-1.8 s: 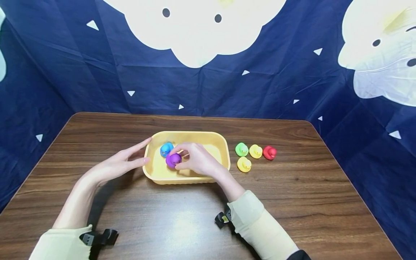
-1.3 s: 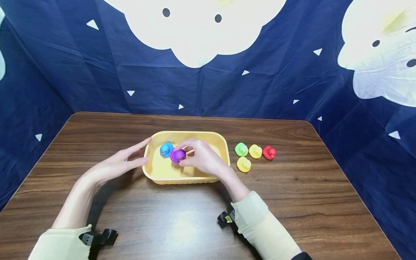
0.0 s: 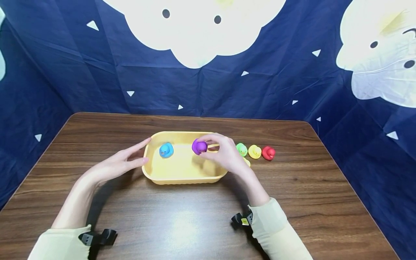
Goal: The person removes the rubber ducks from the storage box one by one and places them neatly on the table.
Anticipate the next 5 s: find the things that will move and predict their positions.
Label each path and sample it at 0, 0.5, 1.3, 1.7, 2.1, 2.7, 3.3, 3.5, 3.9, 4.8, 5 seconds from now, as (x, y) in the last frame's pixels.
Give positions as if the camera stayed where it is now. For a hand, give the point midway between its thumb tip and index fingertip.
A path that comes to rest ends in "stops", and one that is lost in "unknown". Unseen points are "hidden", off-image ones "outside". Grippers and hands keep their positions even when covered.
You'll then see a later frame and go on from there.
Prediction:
purple rubber duck: (200, 147) (208, 144) (222, 142) (228, 142) (232, 142) (243, 145) (250, 149) (253, 150) (255, 152) (261, 158) (262, 159)
right hand: (192, 149) (202, 146) (216, 143) (223, 143) (228, 143) (238, 146) (246, 150) (249, 151) (252, 154) (257, 160) (258, 162)

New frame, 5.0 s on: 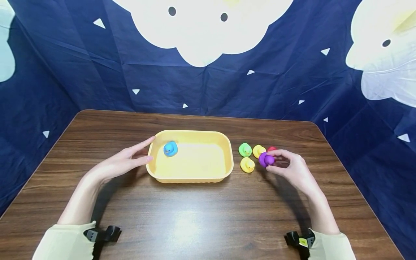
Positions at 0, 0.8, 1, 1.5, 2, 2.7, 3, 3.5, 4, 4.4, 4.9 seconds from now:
right hand: (263, 162) (261, 167) (260, 167) (258, 169) (259, 169) (259, 169) (259, 167) (261, 159) (254, 149) (245, 145) (232, 144)

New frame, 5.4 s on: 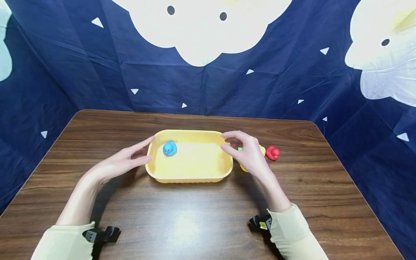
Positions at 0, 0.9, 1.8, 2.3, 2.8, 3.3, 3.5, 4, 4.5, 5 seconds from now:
right hand: (217, 142) (190, 139) (167, 140) (161, 141) (160, 146) (160, 149) stops

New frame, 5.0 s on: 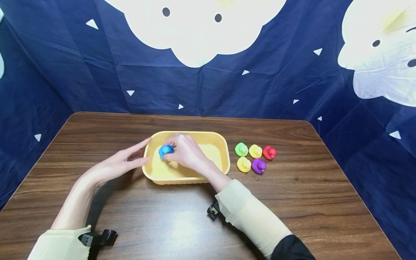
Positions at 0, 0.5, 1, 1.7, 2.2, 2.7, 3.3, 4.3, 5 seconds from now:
blue rubber duck: (166, 152) (169, 151) (174, 148) (186, 144) (199, 142) (210, 143) (224, 142) (256, 145) (267, 150)
right hand: (157, 153) (159, 152) (165, 149) (179, 144) (192, 142) (204, 143) (217, 141) (252, 145) (263, 149)

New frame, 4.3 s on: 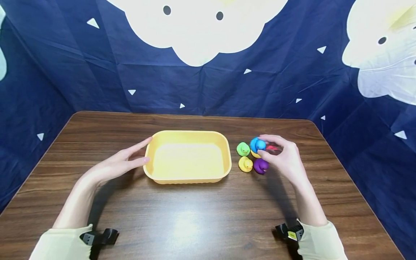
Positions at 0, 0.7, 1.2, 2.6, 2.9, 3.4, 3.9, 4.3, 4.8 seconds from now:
blue rubber duck: (258, 145) (269, 150) (274, 153) (279, 162) (278, 164) (276, 167) stops
right hand: (253, 144) (265, 149) (269, 152) (274, 162) (273, 164) (272, 167) stops

